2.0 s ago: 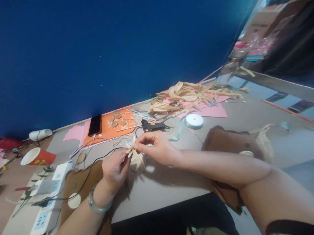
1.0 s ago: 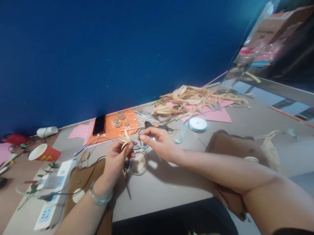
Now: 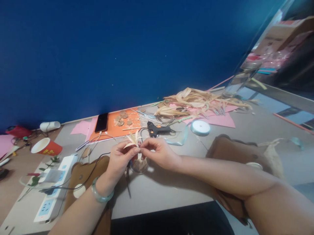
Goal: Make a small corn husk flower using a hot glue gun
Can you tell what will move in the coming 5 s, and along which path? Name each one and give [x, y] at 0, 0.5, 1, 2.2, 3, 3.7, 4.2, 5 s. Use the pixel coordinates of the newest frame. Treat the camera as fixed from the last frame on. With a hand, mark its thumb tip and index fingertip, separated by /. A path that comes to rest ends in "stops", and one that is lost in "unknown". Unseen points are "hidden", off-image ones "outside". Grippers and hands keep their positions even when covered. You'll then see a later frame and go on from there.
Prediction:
small corn husk flower: [135, 142] [136, 144] [137, 146] [139, 149] [141, 152] [143, 154] [145, 161] [143, 155]
left hand: [139, 148]/[136, 152] [138, 148]/[137, 156] [138, 149]/[138, 153] [137, 150]/[140, 154] [139, 153]/[140, 160] [141, 155]/[142, 159] [145, 162]/[144, 167] [143, 156]/[143, 161]
right hand: [140, 149]/[141, 152] [139, 150]/[140, 154] [140, 151]/[142, 155] [144, 142]/[148, 146] [144, 147]/[144, 147] [144, 148]/[143, 145] [144, 156]/[148, 156] [149, 129]/[145, 131]

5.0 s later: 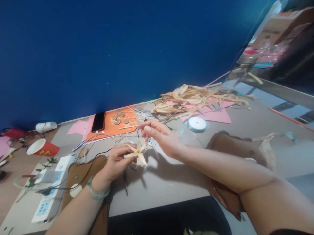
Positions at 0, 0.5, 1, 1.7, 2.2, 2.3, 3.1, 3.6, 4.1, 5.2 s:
small corn husk flower: [138, 153] [136, 149] [133, 146] [134, 147] [135, 149] [135, 148] [135, 149] [136, 150] [135, 149] [133, 148]
left hand: [138, 154]/[139, 160] [135, 151]/[136, 153] [131, 149]/[132, 150] [130, 149]/[132, 150] [132, 151]/[134, 152] [133, 151]/[134, 153] [134, 150]/[134, 150] [135, 151]/[135, 153] [135, 151]/[135, 152] [129, 149]/[130, 150]
right hand: [143, 127]/[139, 129] [137, 141]/[142, 143] [137, 137]/[142, 143] [137, 143]/[143, 145] [137, 142]/[142, 142] [137, 142]/[142, 142] [136, 150]/[143, 152] [139, 148]/[143, 151] [138, 148]/[142, 150] [142, 130]/[140, 136]

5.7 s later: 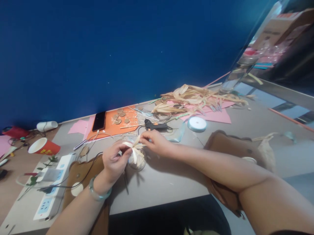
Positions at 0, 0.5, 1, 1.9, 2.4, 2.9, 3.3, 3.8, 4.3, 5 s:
small corn husk flower: [133, 148] [133, 149] [133, 146] [120, 136] [114, 129] [110, 127] [103, 126] [100, 125] [101, 125] [115, 127]
left hand: [130, 148]/[130, 150] [129, 150]/[131, 150] [132, 149]/[131, 148] [125, 137]/[120, 140] [119, 132]/[116, 134] [115, 129]/[112, 132] [108, 127]/[106, 129] [105, 126]/[104, 128] [106, 125]/[104, 129] [120, 129]/[117, 131]
right hand: [140, 140]/[143, 145] [139, 143]/[143, 149] [138, 147]/[140, 150] [146, 126]/[148, 131] [147, 123]/[149, 131] [139, 148]/[142, 151] [129, 144]/[128, 143] [124, 137]/[125, 139] [124, 132]/[126, 133] [121, 136]/[127, 137]

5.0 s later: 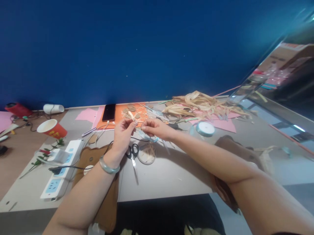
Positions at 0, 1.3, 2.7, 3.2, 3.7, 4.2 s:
small corn husk flower: [132, 118] [139, 121] [142, 123] stops
left hand: [138, 121]/[134, 123] [144, 125]/[138, 127] [145, 128]/[140, 131] stops
right hand: [140, 128]/[143, 130] [152, 126]/[150, 127] [145, 131]/[145, 127] [148, 130]/[150, 130] [148, 128]/[150, 129] [148, 127]/[150, 130]

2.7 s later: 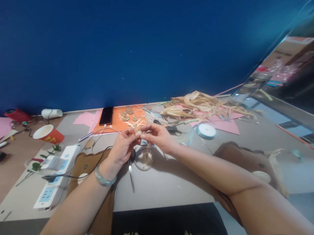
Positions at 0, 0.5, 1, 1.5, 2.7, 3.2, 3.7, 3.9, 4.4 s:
small corn husk flower: [136, 127] [137, 128] [137, 128] [136, 129] [126, 122] [121, 119] stops
black-handled scissors: [130, 166] [130, 166] [130, 166] [130, 166] [130, 166] [140, 158] [160, 133] [150, 138] [146, 135]
left hand: [140, 133]/[135, 135] [141, 135]/[136, 135] [141, 133]/[134, 134] [142, 134]/[135, 135] [133, 128]/[125, 129] [127, 125]/[119, 127] stops
right hand: [140, 136]/[141, 131] [142, 135]/[145, 134] [142, 133]/[145, 134] [142, 132]/[145, 134] [126, 151]/[127, 154] [147, 145]/[145, 145] [161, 151]/[162, 147] [154, 148]/[164, 146] [151, 146]/[162, 144]

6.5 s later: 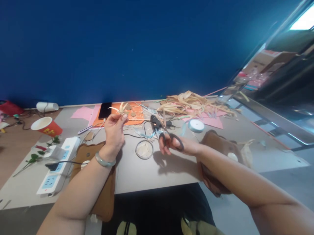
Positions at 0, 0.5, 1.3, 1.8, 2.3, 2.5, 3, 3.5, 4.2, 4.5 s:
small corn husk flower: [121, 110] [125, 113] [138, 121] [140, 127] [139, 127] [140, 127] [143, 129] stops
black-handled scissors: [165, 133] [140, 162] [139, 157] stops
black hot glue gun: [158, 123] [158, 123] [158, 122] [158, 122] [160, 117] [164, 103] [175, 118] [168, 122] stops
left hand: [127, 115]/[120, 117] [131, 117]/[123, 120] [141, 125]/[134, 127] [142, 130]/[135, 130] [138, 129]/[135, 129] [138, 128]/[135, 128] [140, 130]/[139, 130] [141, 131]/[141, 130] stops
right hand: [174, 142]/[163, 150] [147, 163]/[148, 155] [145, 125]/[145, 124] [164, 125]/[161, 124] [164, 120]/[160, 116] [164, 110]/[164, 112] [176, 127]/[170, 129] [169, 130]/[162, 129] [168, 131]/[165, 132] [168, 131]/[160, 126]

